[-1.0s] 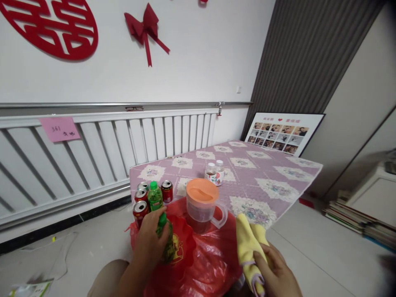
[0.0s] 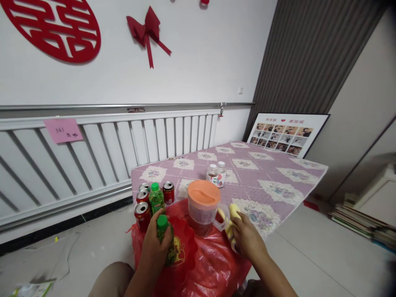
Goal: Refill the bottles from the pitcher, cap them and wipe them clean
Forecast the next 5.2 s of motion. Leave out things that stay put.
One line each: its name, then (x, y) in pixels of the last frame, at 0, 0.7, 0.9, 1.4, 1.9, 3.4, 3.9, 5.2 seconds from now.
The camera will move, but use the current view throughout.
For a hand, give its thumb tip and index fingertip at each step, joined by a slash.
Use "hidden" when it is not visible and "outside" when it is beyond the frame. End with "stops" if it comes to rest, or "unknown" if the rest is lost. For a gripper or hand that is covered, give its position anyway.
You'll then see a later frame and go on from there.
green plastic bottle: (166, 241) (166, 240) (166, 239) (163, 234) (163, 233) (162, 233) (162, 233) (164, 240)
green bottle cap: (162, 221) (164, 219) (164, 219) (164, 219) (162, 218) (162, 219) (162, 218) (219, 246)
yellow cloth: (230, 224) (234, 232) stops
left hand: (166, 226)/(161, 209) (168, 227)/(168, 219) (168, 227)/(168, 220) (167, 229)/(170, 218) (169, 228)/(170, 219) (168, 227)/(169, 220) (167, 228)/(169, 219) (167, 230)/(166, 222)
right hand: (234, 227)/(228, 220) (212, 224)/(209, 215) (180, 228)/(178, 215) (159, 223)/(163, 215) (160, 221)/(159, 214) (159, 223)/(162, 215) (159, 223)/(161, 214) (219, 251)/(214, 240)

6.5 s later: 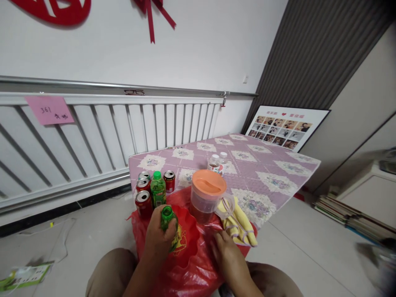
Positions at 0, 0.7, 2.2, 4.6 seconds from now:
green plastic bottle: (169, 227) (169, 224) (177, 215) (178, 210)
left hand: (172, 218)/(170, 209) (173, 231)/(168, 204) (177, 226)/(173, 199) (177, 225)/(175, 197)
right hand: (213, 241)/(207, 239) (204, 251)/(198, 251) (234, 227)/(235, 229) (217, 161)/(238, 178)

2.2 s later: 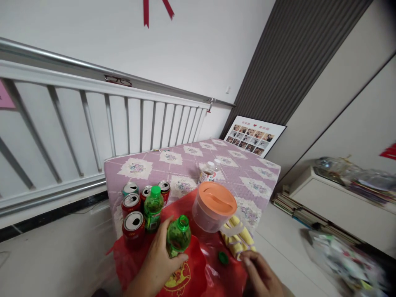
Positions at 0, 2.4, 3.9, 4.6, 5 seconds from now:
green plastic bottle: (178, 238) (179, 232) stops
clear pitcher with orange lid: (213, 211) (232, 229) (234, 227) stops
right hand: (248, 250)/(244, 250) (248, 183)/(269, 203) (231, 181)/(258, 195) stops

